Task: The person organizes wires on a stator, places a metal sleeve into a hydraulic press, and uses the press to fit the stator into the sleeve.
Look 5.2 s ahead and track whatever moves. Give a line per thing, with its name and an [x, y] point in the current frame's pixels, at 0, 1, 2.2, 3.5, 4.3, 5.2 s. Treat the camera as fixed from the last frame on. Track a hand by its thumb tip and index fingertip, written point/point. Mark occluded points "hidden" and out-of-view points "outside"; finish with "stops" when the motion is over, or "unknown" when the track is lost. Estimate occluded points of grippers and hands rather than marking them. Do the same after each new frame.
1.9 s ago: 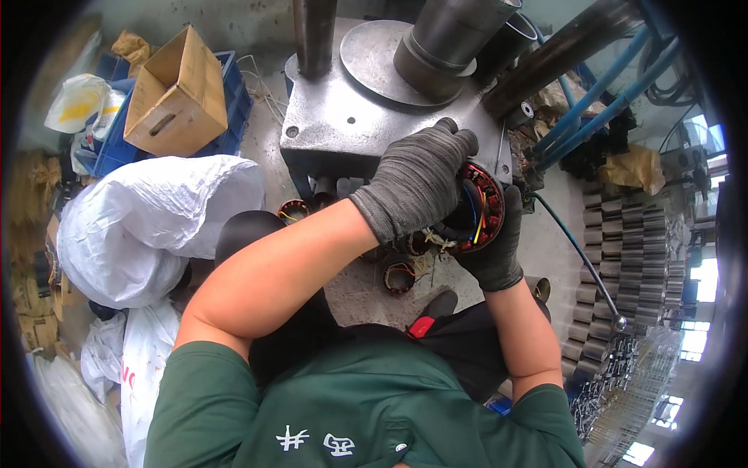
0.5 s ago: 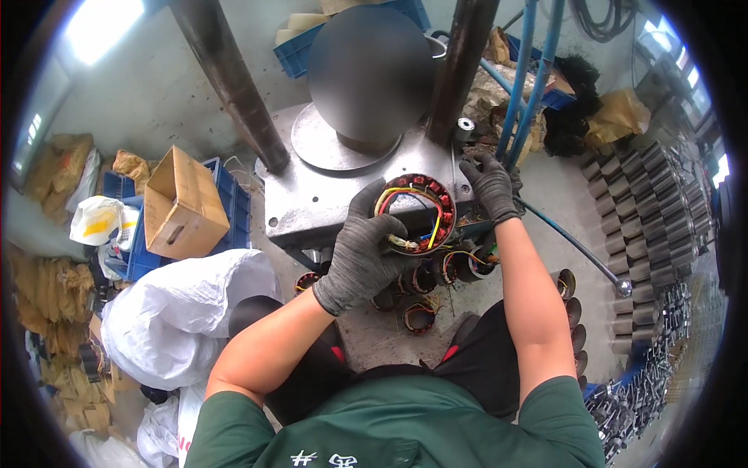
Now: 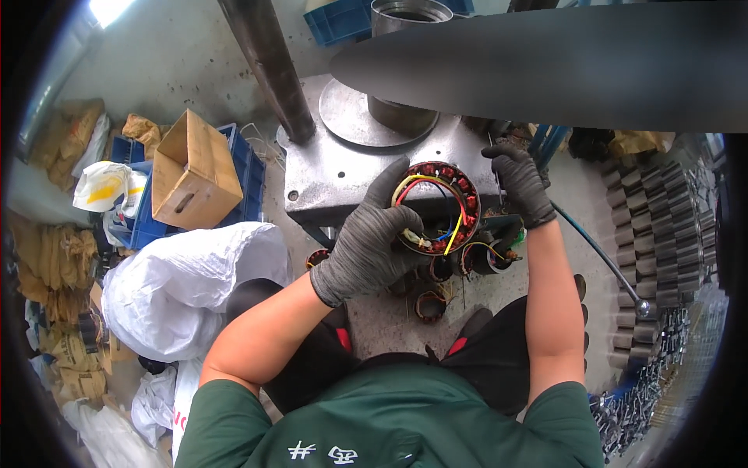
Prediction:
stator with copper windings and colored wires: [435, 208] [476, 260] [467, 264] hidden [468, 254] [465, 266]
thin metal rod tool: hidden [541, 273] [524, 256] [531, 261] [521, 276] [508, 275]
left hand: [423, 252]/[422, 224] [437, 288]/[467, 234] [443, 277]/[462, 221] unknown
right hand: [496, 164]/[487, 151] [544, 282]/[518, 273] [521, 264]/[506, 252] [523, 261]/[511, 252] [507, 276]/[501, 264] [488, 271]/[484, 255]

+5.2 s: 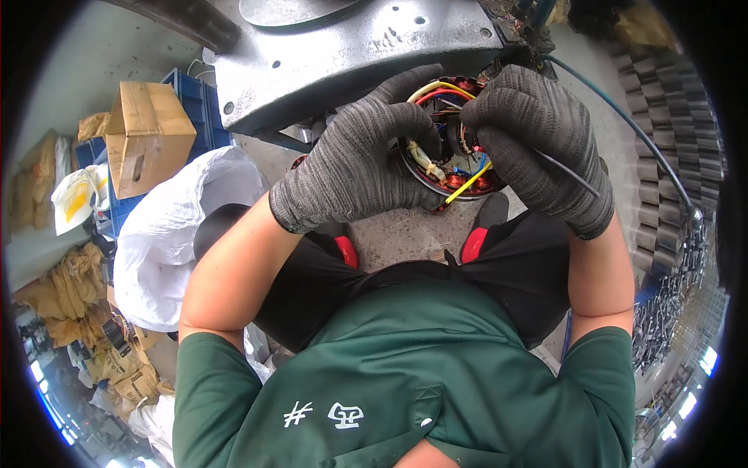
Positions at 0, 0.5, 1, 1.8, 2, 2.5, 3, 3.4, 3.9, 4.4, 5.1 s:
stator with copper windings and colored wires: [453, 138] [447, 127] [416, 81] [371, 31] [370, 33] [399, 54] [360, 30] [366, 40] [359, 40] [385, 28] hidden
thin metal rod tool: [520, 145] [512, 140] [593, 63] [532, 122] [517, 130] [468, 150] [502, 168] [497, 158] [532, 127] hidden hidden
left hand: [437, 205]/[443, 140] [431, 190]/[433, 134] [366, 51]/[417, 71] [272, 48]/[372, 21] [287, 41]/[378, 27] [378, 88]/[382, 63] [272, 52]/[374, 25] [402, 123]/[382, 55] [388, 98]/[363, 47] [396, 110]/[361, 58] unknown
right hand: [487, 141]/[476, 116] [482, 135]/[471, 109] [582, 68]/[570, 38] [512, 129]/[501, 111] [490, 134]/[486, 116] [444, 140]/[433, 103] [475, 157]/[469, 139] [468, 160]/[470, 137] [507, 117]/[506, 99] [468, 21]/[463, 3] [442, 56]/[460, 22]

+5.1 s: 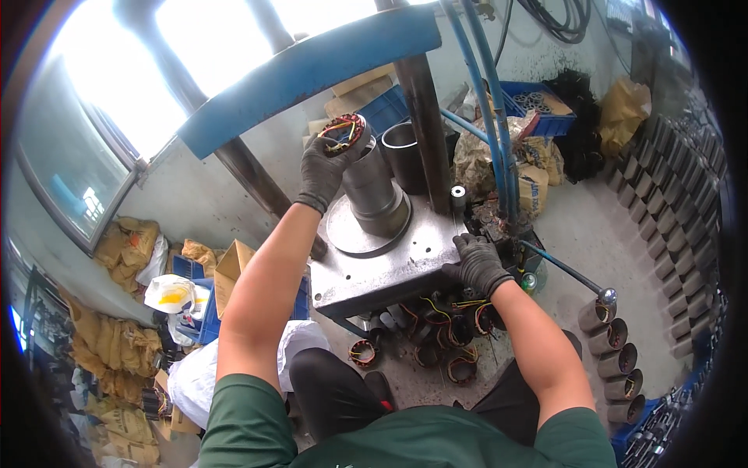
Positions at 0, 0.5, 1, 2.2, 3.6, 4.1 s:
shiny metal sleeve: hidden hidden hidden hidden [358, 129] [337, 120]
blue press lever with ball knob: [565, 267] [565, 267] [565, 267] [565, 267] [554, 225] [546, 227]
left hand: [359, 149]/[344, 139] [354, 157]/[340, 144] [362, 161]/[342, 141] [313, 408]/[303, 409] [365, 176]/[344, 152] [323, 113]/[315, 92]
right hand: [445, 268]/[457, 238] [438, 282]/[445, 255] [440, 309]/[442, 284] [622, 254]/[621, 238] [598, 169]/[596, 160] [585, 154]/[584, 150]

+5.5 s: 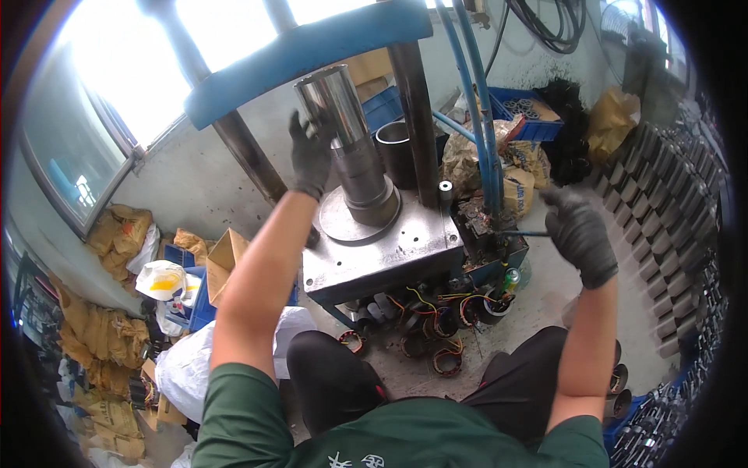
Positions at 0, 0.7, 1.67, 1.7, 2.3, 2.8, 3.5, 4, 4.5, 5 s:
blue press lever with ball knob: [528, 233] [533, 270] [530, 258] [532, 257] [532, 252] [529, 259] [534, 268] stops
left hand: [331, 126]/[298, 111] [369, 219]/[350, 197] [372, 216]/[353, 194] stops
right hand: [554, 214]/[547, 197] [546, 325]/[553, 324] [560, 297]/[560, 290] [564, 279]/[563, 270] [577, 276]/[571, 267] [570, 305]/[559, 296] [560, 326]/[556, 318] [564, 320]/[558, 313] [557, 333]/[560, 327] [562, 325]/[557, 317]

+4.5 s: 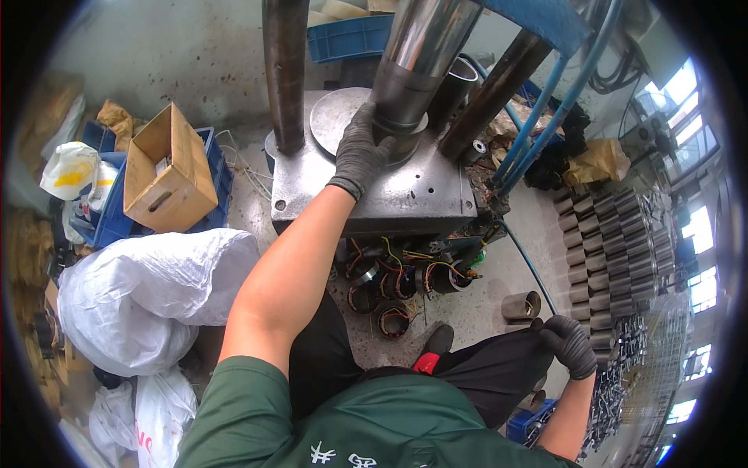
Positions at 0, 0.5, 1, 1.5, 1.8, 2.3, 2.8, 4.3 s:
right hand: [543, 336]/[544, 331] [552, 331]/[547, 322] [563, 321]/[554, 306] [565, 320]/[555, 305] [564, 322]/[553, 308] [563, 323]/[551, 311] [565, 321]/[553, 310] [563, 327]/[550, 317]

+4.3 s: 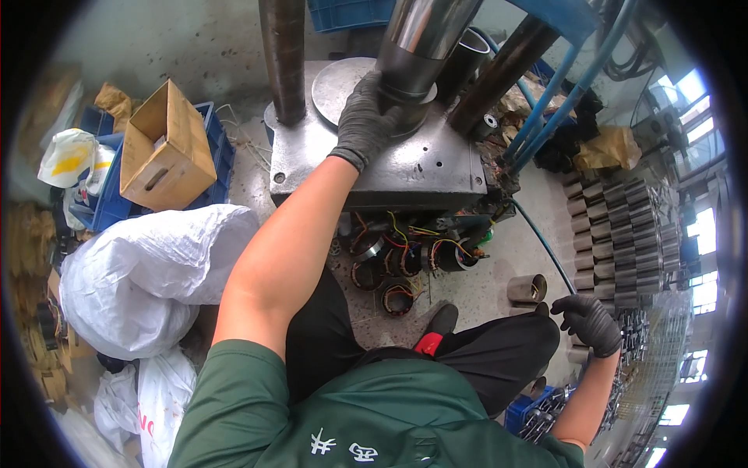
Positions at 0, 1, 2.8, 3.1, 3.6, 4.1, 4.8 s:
blue press lever with ball knob: [548, 247] [549, 242] hidden hidden hidden [574, 233] [583, 247]
left hand: [396, 110]/[381, 72] [395, 109]/[379, 72] [316, 163]/[313, 166] [408, 216]/[411, 198] [423, 165]/[415, 158] [463, 210]/[476, 203] [424, 112]/[427, 109]
right hand: [571, 316]/[558, 305] [576, 303]/[566, 294] [613, 126]/[613, 122] [593, 117]/[597, 116] [594, 119]/[593, 125] [579, 241]/[585, 230] outside

